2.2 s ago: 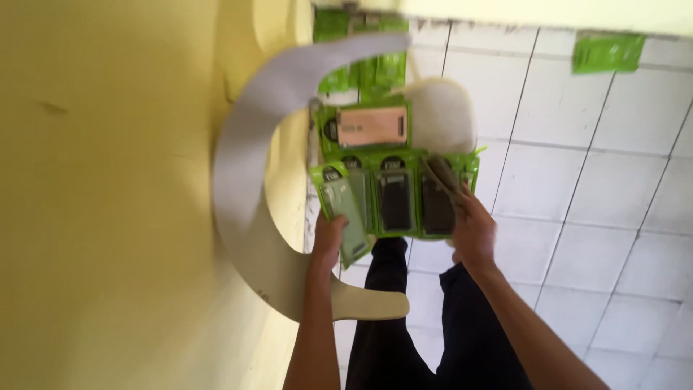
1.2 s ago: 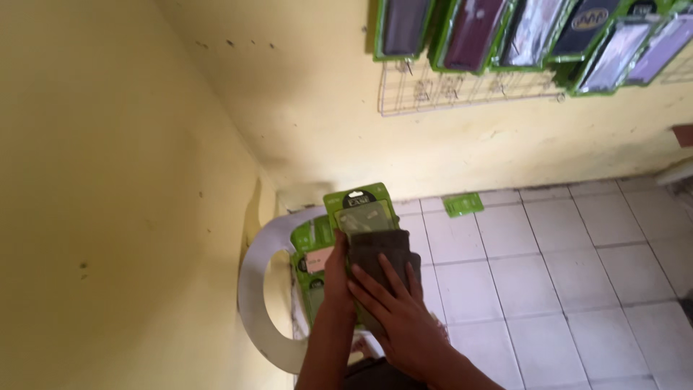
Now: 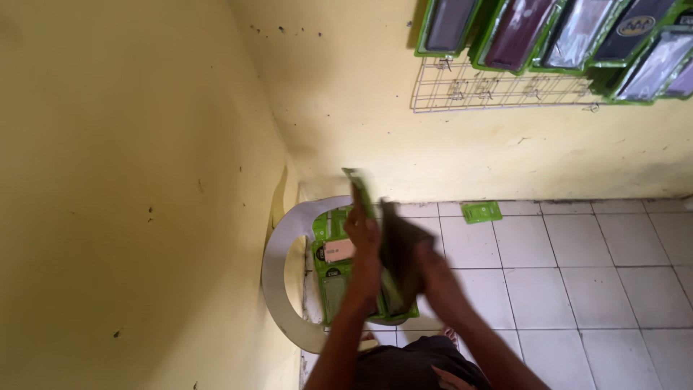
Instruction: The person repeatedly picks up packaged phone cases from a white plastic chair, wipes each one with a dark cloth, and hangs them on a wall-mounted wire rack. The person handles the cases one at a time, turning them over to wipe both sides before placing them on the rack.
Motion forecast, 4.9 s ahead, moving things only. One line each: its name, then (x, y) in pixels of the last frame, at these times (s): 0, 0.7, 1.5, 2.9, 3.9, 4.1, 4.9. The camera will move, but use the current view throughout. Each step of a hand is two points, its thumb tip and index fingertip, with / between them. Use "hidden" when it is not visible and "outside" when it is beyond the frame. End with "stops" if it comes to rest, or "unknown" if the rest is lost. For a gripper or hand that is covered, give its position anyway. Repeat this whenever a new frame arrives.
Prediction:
dark cloth: (403, 251) (455, 239) (359, 240) (351, 280) (383, 207) hidden hidden
packaged pale green phone case: (368, 230) (366, 247) (355, 240) (344, 327) (474, 116) (479, 45) (460, 12)
left hand: (373, 223)/(356, 192) (333, 227)/(345, 214) (317, 210)/(339, 186) (314, 310)/(339, 305) (456, 111)/(441, 80) (458, 41)/outside (445, 7)/outside
right hand: (422, 247)/(408, 251) (484, 226)/(462, 230) (365, 288)/(340, 243) (362, 296)/(359, 283) (490, 117)/(521, 75) (491, 53)/(501, 11) (469, 20)/outside

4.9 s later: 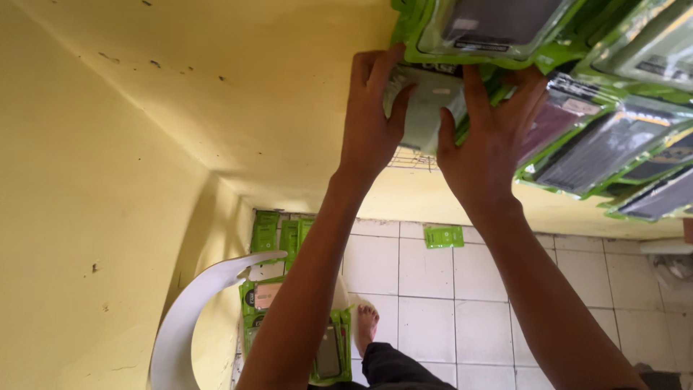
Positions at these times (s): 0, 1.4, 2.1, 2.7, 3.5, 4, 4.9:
dark cloth: hidden (306, 345) (322, 363) (394, 370) (376, 348) (407, 312) (469, 341)
packaged pale green phone case: (428, 106) hidden hidden hidden hidden (411, 117) (411, 117)
packaged black phone case: (297, 342) (297, 342) (297, 342) (307, 338) (344, 358) (353, 371) (351, 373)
left hand: (406, 89)/(401, 45) (302, 363)/(280, 352) (321, 379)/(314, 366) (330, 349)/(300, 338) (357, 368)/(321, 350) (339, 357)/(334, 332) (312, 342)/(334, 324)
right hand: (442, 116)/(464, 70) (320, 379)/(321, 362) (329, 363)/(322, 362) (388, 361)/(388, 358) (366, 347)/(366, 341) (403, 328)/(409, 315) (476, 333)/(459, 328)

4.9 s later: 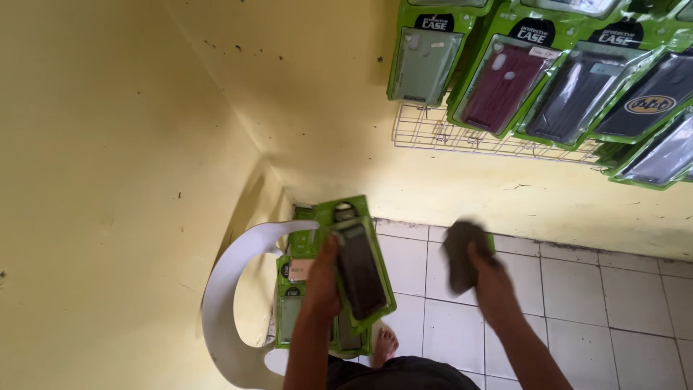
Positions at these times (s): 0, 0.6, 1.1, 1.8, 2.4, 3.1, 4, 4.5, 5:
dark cloth: (466, 255) (411, 213) (348, 281) (456, 230) (328, 291) (333, 303) stops
packaged black phone case: (358, 263) (385, 269) (347, 241) (348, 243) (317, 264) (294, 312) (326, 271) (366, 233) (409, 150)
left hand: (328, 235)/(347, 229) (352, 243)/(372, 230) (313, 218)/(343, 207) (335, 234)/(345, 220) (269, 238)/(298, 223) (267, 304)/(285, 299) (321, 280)/(314, 248) (357, 226)/(357, 190) (403, 141)/(400, 114)
right hand: (471, 243)/(458, 247) (423, 207)/(420, 199) (364, 320)/(338, 274) (446, 243)/(452, 227) (346, 341)/(314, 303) (332, 302)/(334, 294) (347, 267)/(342, 274) (389, 237)/(391, 235) (430, 149)/(430, 134)

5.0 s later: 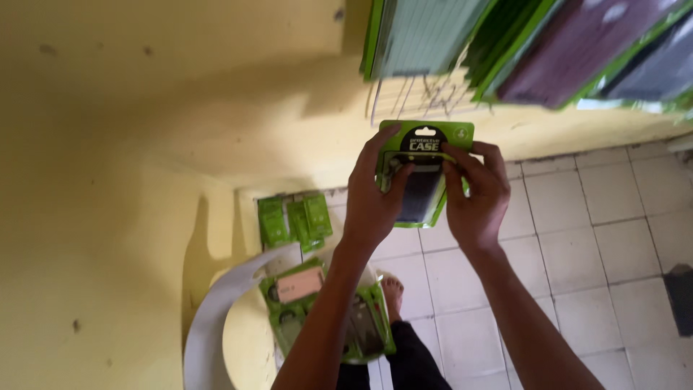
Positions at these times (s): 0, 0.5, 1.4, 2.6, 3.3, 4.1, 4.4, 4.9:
dark cloth: (333, 314) (333, 314) (333, 314) (333, 314) (339, 305) (389, 362) (476, 367) outside
packaged black phone case: (419, 177) (485, 16) outside hidden hidden hidden (447, 31) (447, 31)
packaged pale green phone case: (290, 334) hidden hidden (305, 311) (313, 316) (386, 325) (451, 372) outside
left hand: (409, 167)/(396, 125) outside outside (324, 328)/(304, 322) (319, 324)/(308, 322) (356, 317)/(383, 309) (403, 327)/(435, 316) (551, 379)/(567, 360)
right hand: (448, 164)/(446, 144) outside outside (357, 310)/(362, 294) (350, 310)/(357, 303) outside/(368, 353) outside/(478, 345) outside/(608, 384)

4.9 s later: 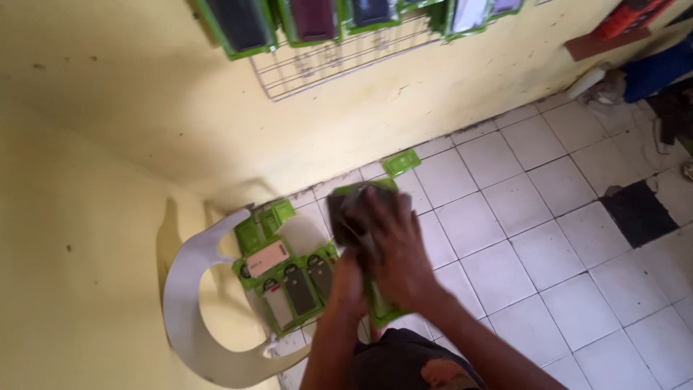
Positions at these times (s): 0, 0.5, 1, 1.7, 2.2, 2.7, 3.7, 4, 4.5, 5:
dark cloth: (360, 217) (443, 242) (450, 219) (348, 201) (303, 294) (298, 263) (260, 280) stops
packaged pale green phone case: (368, 249) (388, 203) (340, 218) (374, 252) (300, 249) (229, 278) (235, 312) (252, 259) (234, 87) (199, 14)
left hand: (352, 234)/(375, 224) (359, 204)/(359, 189) (327, 216)/(332, 199) (344, 235)/(373, 215) (257, 239)/(292, 217) (208, 282)/(205, 275) (223, 315)/(225, 311) (237, 257)/(240, 252) (212, 83)/(184, 59) outside
right hand: (371, 250)/(353, 206) (439, 231)/(420, 215) (466, 210)/(441, 207) (350, 221)/(335, 192) (340, 314)/(304, 275) (305, 262)/(310, 265) (302, 298)/(299, 279) (323, 242)/(323, 235) (243, 87)/(222, 44) (202, 1)/outside

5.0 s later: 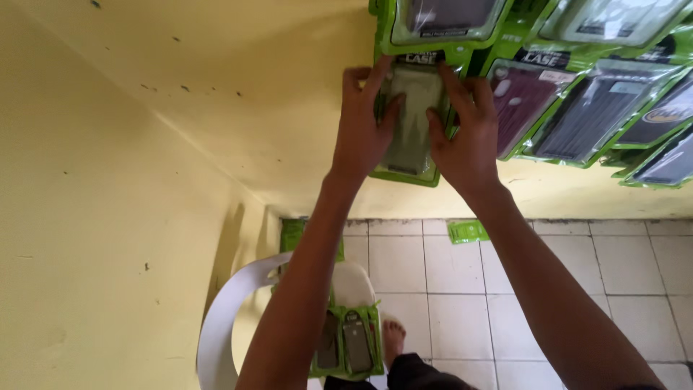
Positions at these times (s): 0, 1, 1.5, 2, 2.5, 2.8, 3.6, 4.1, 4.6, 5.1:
dark cloth: (327, 338) (327, 338) (327, 338) (327, 338) (329, 333) (330, 330) (341, 326) outside outside outside
packaged pale green phone case: (412, 117) (420, 81) (411, 83) (386, 129) stops
packaged smoky gray phone case: (446, 17) (483, 156) (493, 151) (450, 280) (297, 345) (290, 360) (297, 369) (260, 352) outside (285, 377)
left hand: (398, 97)/(387, 48) (411, 106)/(396, 51) (400, 111)/(369, 62) (369, 285)/(374, 256) (312, 377)/(312, 369) (306, 388)/(294, 377) outside/(294, 376) (245, 374)/(270, 350) outside/(302, 379) outside/(293, 369)
right hand: (431, 116)/(440, 61) (427, 99)/(457, 59) (433, 98)/(472, 48) (379, 235)/(390, 187) (369, 352)/(369, 334) (347, 355)/(334, 334) (355, 337)/(356, 319) outside outside outside

